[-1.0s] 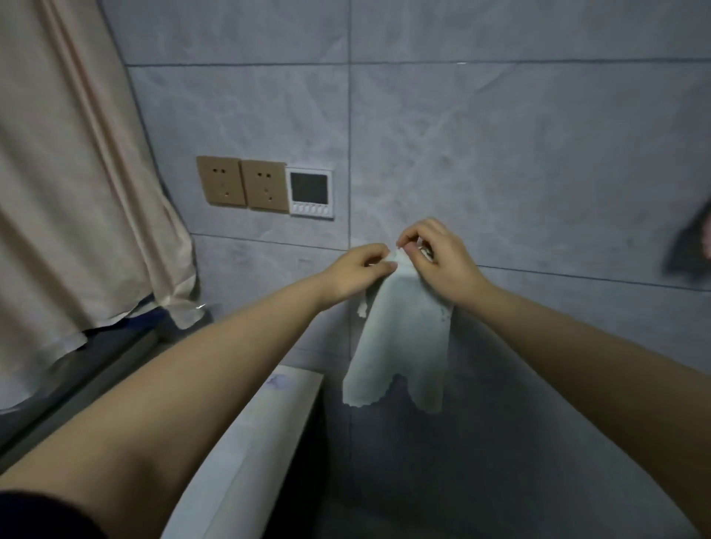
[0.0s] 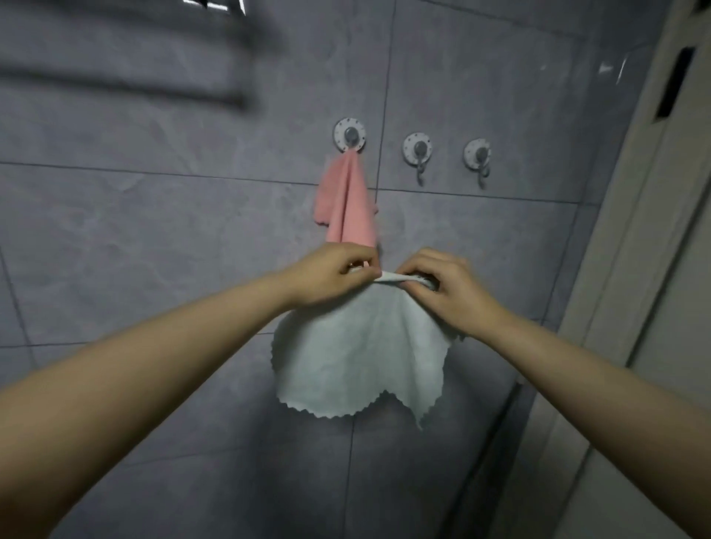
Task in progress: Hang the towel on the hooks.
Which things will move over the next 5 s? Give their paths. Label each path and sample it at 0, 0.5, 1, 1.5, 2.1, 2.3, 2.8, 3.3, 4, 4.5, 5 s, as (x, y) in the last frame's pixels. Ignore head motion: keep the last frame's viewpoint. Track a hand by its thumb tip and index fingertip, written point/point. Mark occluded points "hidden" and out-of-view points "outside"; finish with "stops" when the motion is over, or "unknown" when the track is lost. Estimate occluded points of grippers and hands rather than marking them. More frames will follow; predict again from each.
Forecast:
pale green towel: (364, 342) (409, 283) (421, 229) (424, 207) (438, 227) stops
left hand: (379, 274)/(374, 279) (402, 221)/(398, 223) (395, 178)/(390, 178) (391, 151)/(385, 155) (408, 215)/(394, 217) (400, 218)/(389, 220) (395, 203)/(383, 203) (310, 177)/(304, 176) outside outside outside
right hand: (400, 280)/(395, 277) (450, 226)/(432, 222) (455, 182)/(450, 181) (444, 165)/(441, 163) (436, 219)/(429, 205) (448, 218)/(441, 219) (455, 189)/(454, 195) (367, 178)/(366, 172) (1, 323)/outside outside outside

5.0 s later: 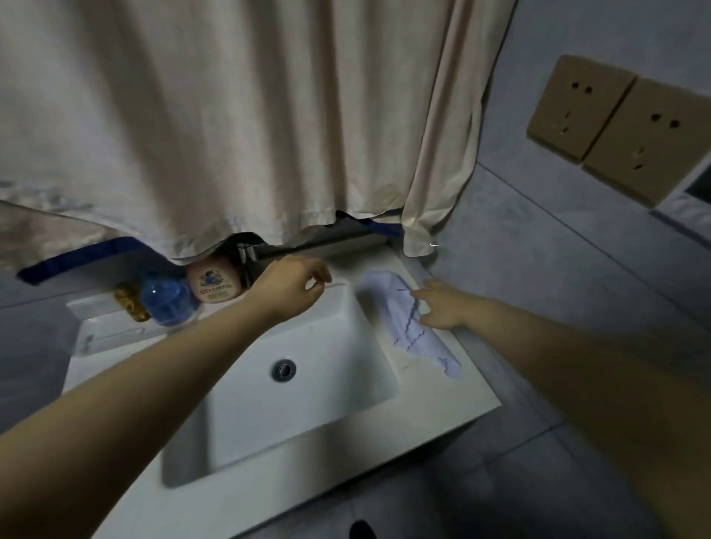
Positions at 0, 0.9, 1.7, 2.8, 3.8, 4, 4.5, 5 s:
lavender towel: (407, 320) (409, 326) (491, 437) hidden hidden hidden hidden hidden
left hand: (319, 282)/(326, 279) (343, 283)/(349, 278) (526, 422)/(531, 398) unknown
right hand: (420, 316)/(411, 285) (402, 278)/(400, 277) (558, 403)/(554, 386) unknown

